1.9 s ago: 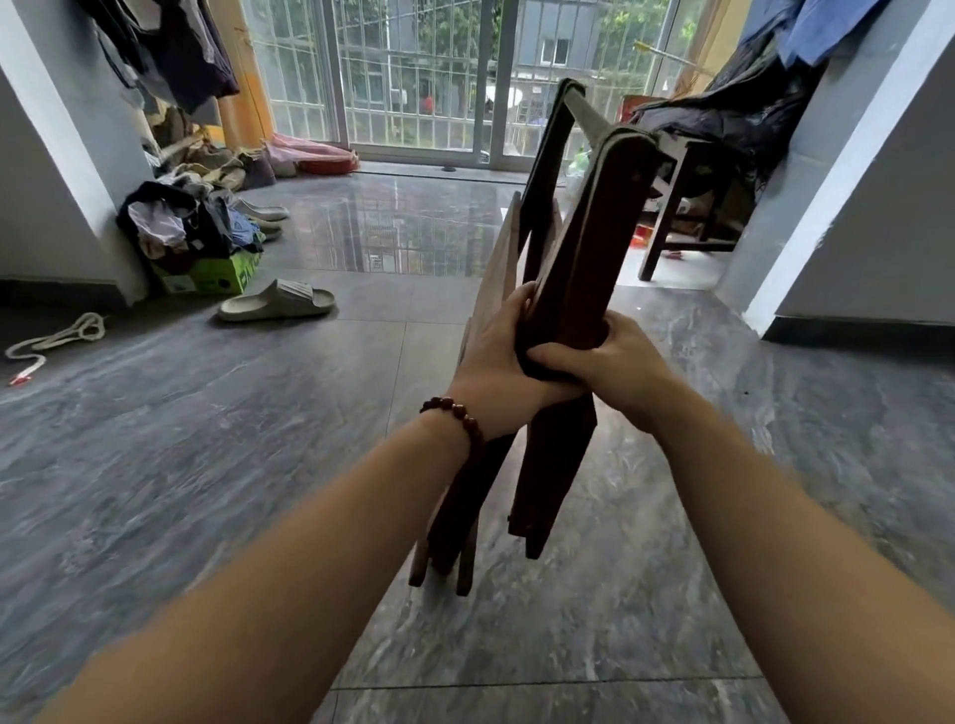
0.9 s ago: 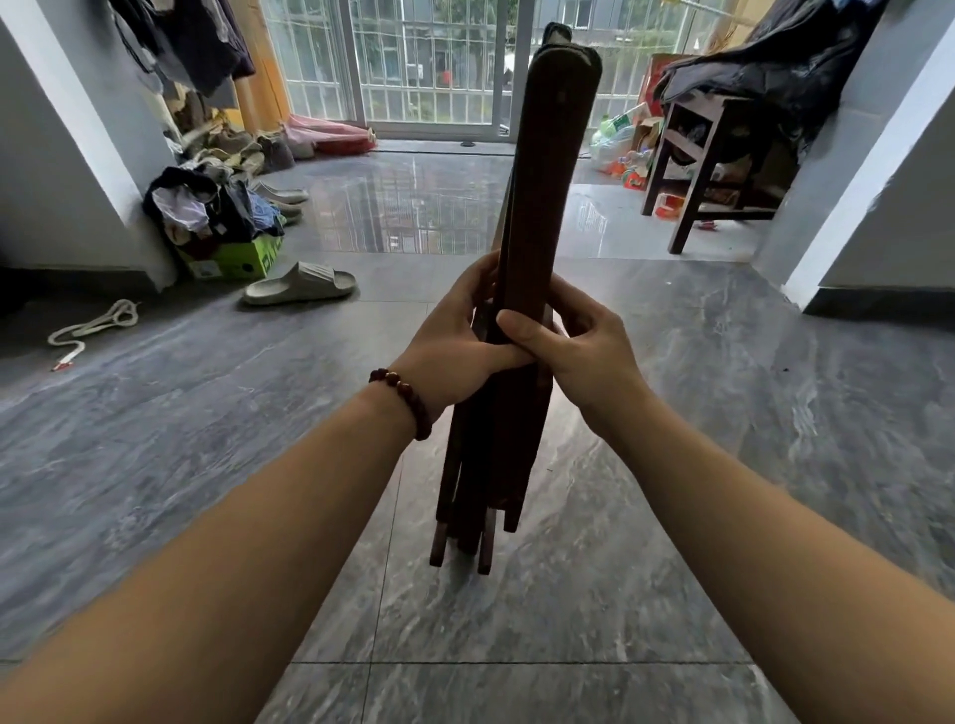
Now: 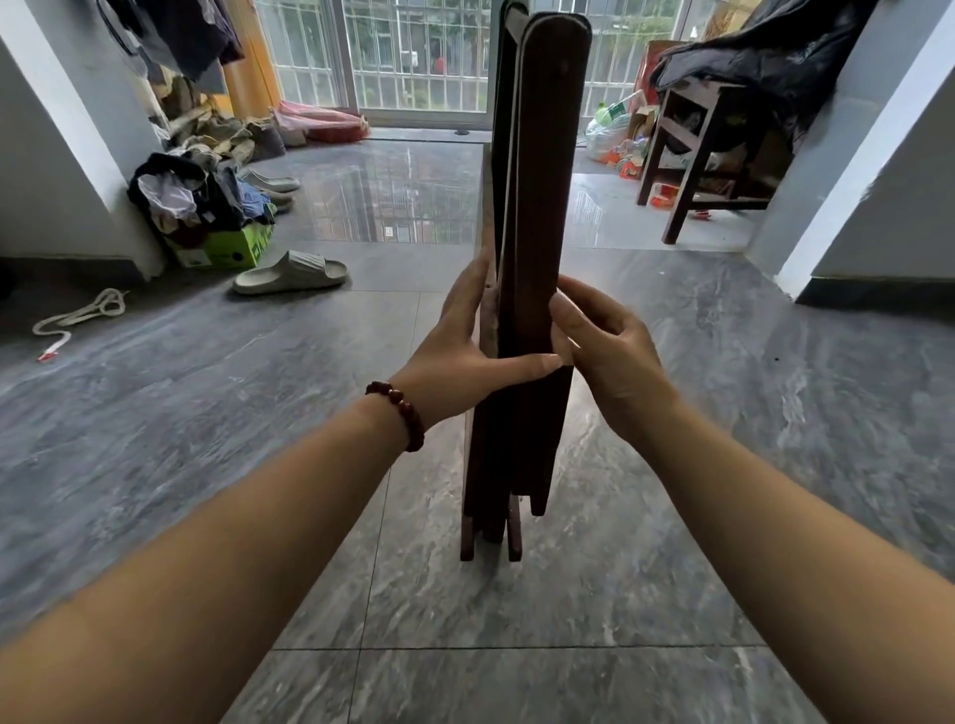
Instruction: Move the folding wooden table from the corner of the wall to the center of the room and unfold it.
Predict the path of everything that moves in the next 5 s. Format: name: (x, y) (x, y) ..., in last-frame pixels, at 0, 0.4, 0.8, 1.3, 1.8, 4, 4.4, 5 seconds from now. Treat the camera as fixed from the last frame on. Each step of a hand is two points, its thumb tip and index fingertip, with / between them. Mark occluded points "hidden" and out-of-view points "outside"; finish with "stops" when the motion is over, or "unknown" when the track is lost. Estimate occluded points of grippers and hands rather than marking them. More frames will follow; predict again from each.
folding wooden table: (521, 299) (512, 308) (516, 312) (514, 319) (522, 328) (525, 342) (549, 343) (562, 340)
left hand: (557, 356)/(506, 236) (530, 407)/(479, 266) (506, 472)/(473, 361) (486, 493)/(465, 418) (485, 506)/(465, 450) unknown
right hand: (546, 302)/(547, 278) (553, 354)/(534, 358) (549, 419)/(530, 410) (538, 502)/(521, 478) (509, 508)/(510, 516) (499, 523)/(505, 541) (511, 528)/(517, 537) (514, 530)/(519, 535)

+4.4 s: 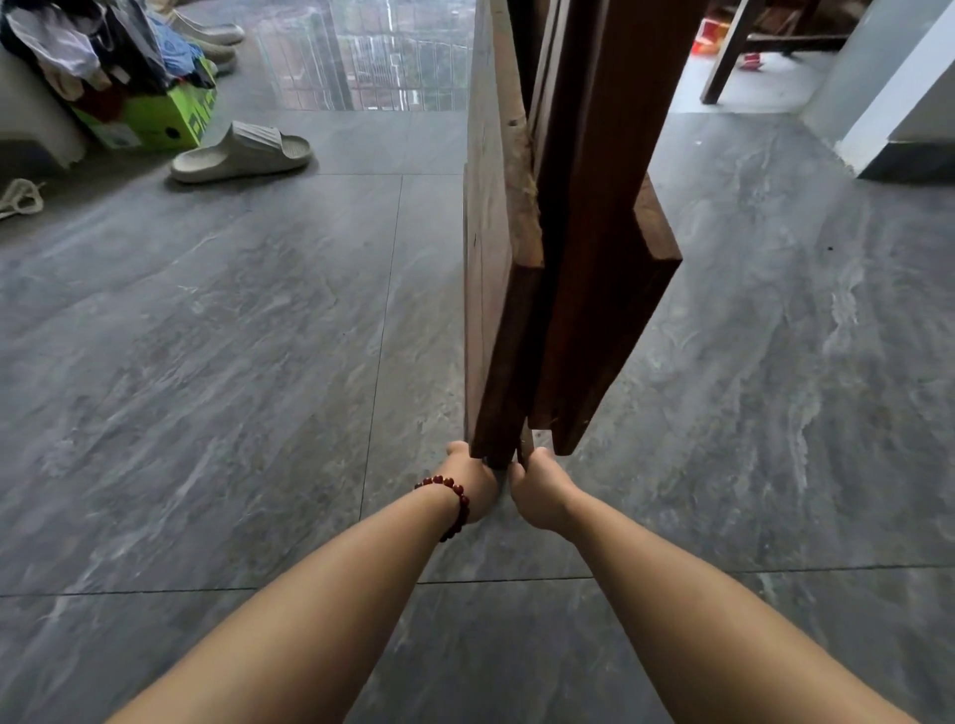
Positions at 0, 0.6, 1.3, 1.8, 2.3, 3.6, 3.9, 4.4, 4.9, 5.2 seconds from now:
folding wooden table: (564, 231) (580, 226) (522, 234) (522, 237) (459, 214) (511, 218) (588, 225) (574, 228) (601, 233) (597, 231)
right hand: (514, 459)/(521, 467) (518, 460)/(524, 465) (509, 463)/(514, 472) (511, 464)/(514, 475) (529, 463)/(537, 459) (551, 471)/(559, 469) (597, 479)/(605, 480) (594, 486)/(603, 487) (611, 492)/(613, 492) (612, 495)/(617, 493)

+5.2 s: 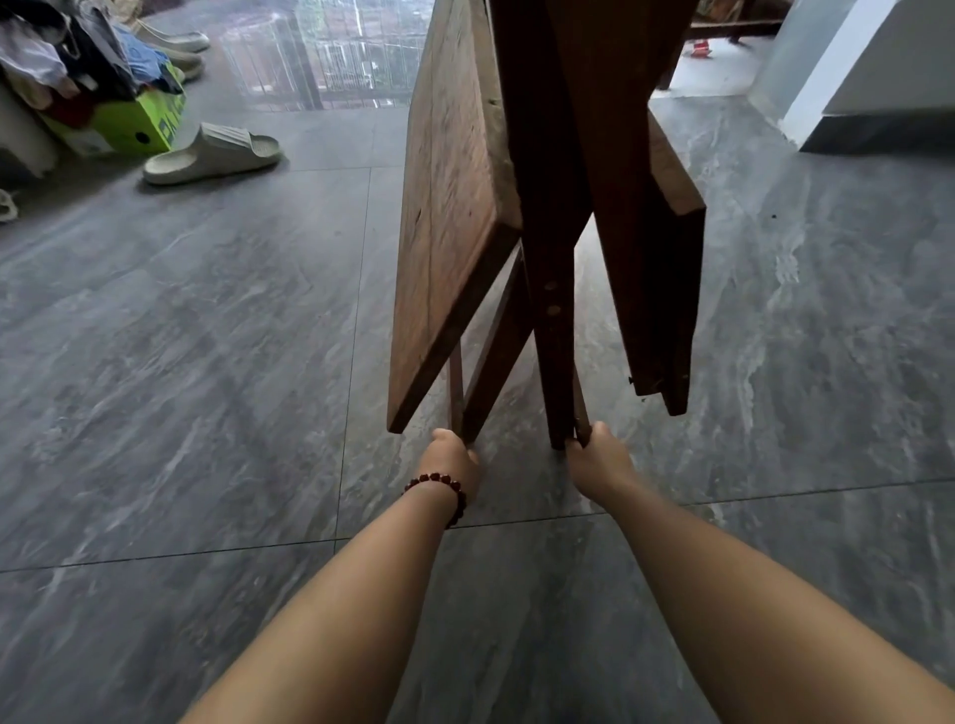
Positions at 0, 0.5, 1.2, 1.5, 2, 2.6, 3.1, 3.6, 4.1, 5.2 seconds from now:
folding wooden table: (546, 202) (544, 188) (524, 132) (524, 132) (524, 132) (528, 148) (520, 148) (520, 108) (540, 56) outside
left hand: (464, 449)/(440, 441) (475, 432)/(441, 394) (509, 437)/(468, 393) (515, 389)/(476, 366) (457, 275)/(461, 315) (515, 97)/(502, 192) (459, 158)/(491, 223) (412, 114)/(449, 162) (307, 15)/(372, 114) outside
right hand: (570, 438)/(576, 438) (555, 437)/(580, 410) (523, 416)/(552, 382) (573, 346)/(582, 343) (664, 270)/(623, 284) (668, 132)/(594, 203) (644, 181)/(575, 228) (704, 130)/(624, 165) (873, 43)/(784, 179) outside/(906, 139)

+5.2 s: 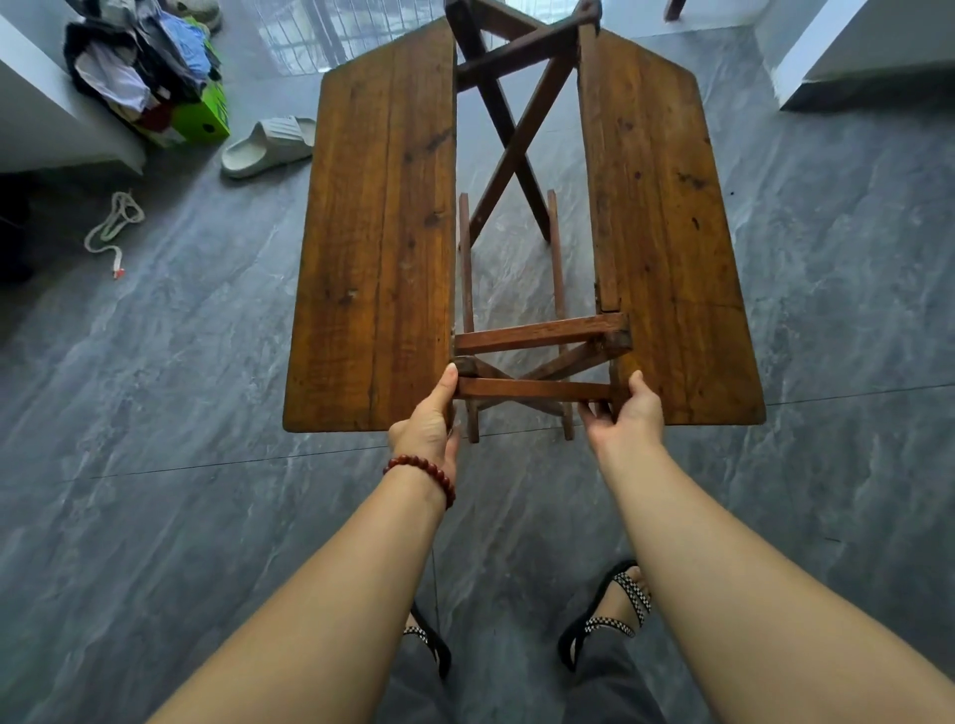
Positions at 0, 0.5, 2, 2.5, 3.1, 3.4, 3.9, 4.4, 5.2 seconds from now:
folding wooden table: (522, 231) (519, 221) (534, 195) (536, 181) (543, 195) (543, 189) (543, 224) (539, 243) (521, 259)
left hand: (459, 369)/(443, 395) (454, 353)/(433, 391) (462, 367)/(413, 426) (417, 370)/(417, 416) (473, 380)/(425, 434) (492, 373)/(449, 412) (480, 412)/(465, 454) (521, 444)/(528, 478) (558, 391)/(550, 406)
right hand: (630, 363)/(624, 387) (622, 325)/(630, 360) (627, 329)/(666, 395) (628, 315)/(675, 380) (633, 333)/(677, 394) (612, 325)/(651, 387) (626, 384)/(643, 432) (608, 421)/(593, 458) (593, 402)/(594, 399)

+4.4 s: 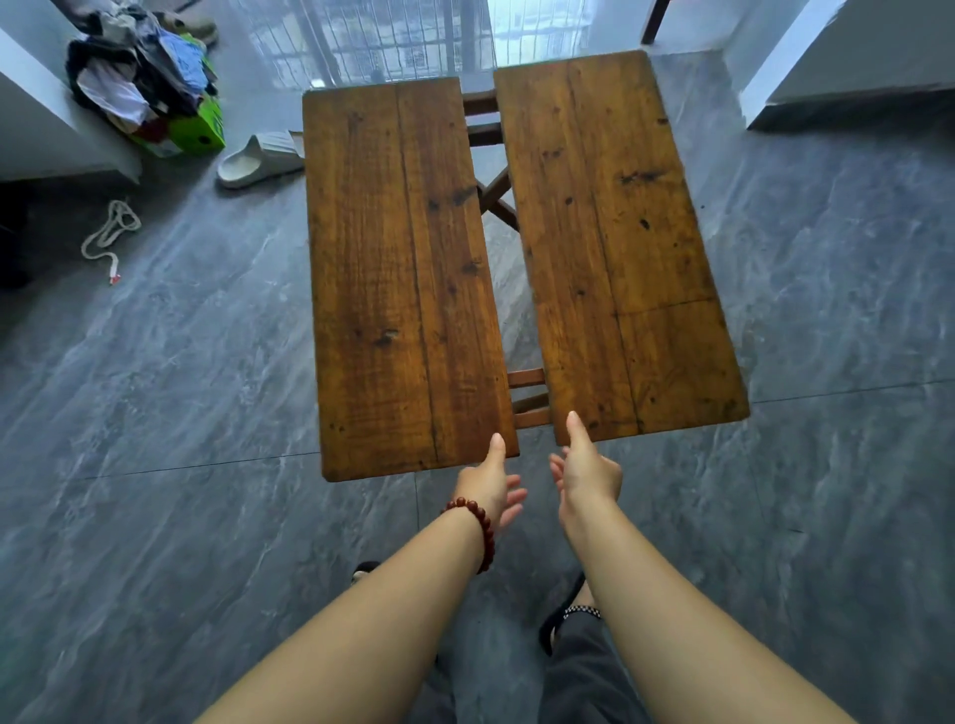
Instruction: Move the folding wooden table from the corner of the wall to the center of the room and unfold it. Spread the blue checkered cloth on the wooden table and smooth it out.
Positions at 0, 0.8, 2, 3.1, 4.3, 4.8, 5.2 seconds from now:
folding wooden table: (510, 257) (496, 284) stops
left hand: (495, 435)/(503, 468) (530, 388)/(523, 402) (489, 447)/(503, 366) (444, 444)/(472, 370) (484, 356)/(455, 299) (524, 196)/(478, 112) unknown
right hand: (572, 414)/(559, 447) (561, 398)/(562, 396) (564, 438)/(528, 363) (546, 445)/(520, 370) (505, 363)/(529, 301) (566, 201)/(601, 152) unknown

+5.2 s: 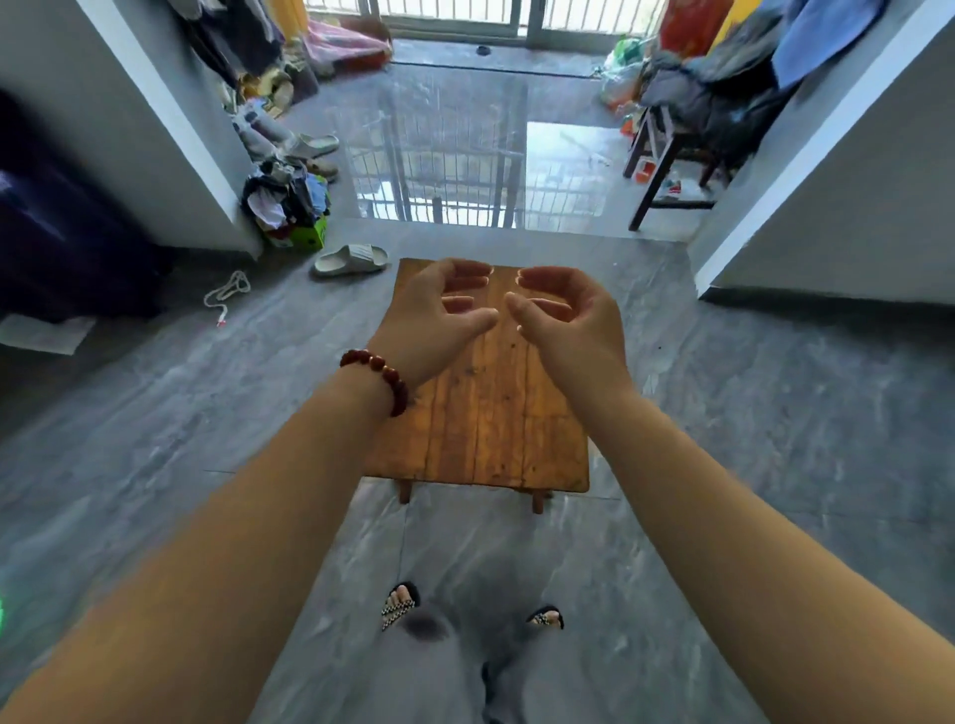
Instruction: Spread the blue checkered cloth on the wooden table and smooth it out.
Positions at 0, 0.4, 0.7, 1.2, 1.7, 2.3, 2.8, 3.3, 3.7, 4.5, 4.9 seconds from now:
left hand: (502, 308)/(494, 265) (471, 241)/(470, 177) (423, 199)/(433, 138) (575, 221)/(589, 166) outside outside outside outside outside outside outside
right hand: (509, 291)/(522, 273) (474, 230)/(491, 207) (450, 182)/(464, 161) (634, 199)/(653, 173) outside outside outside outside outside outside outside

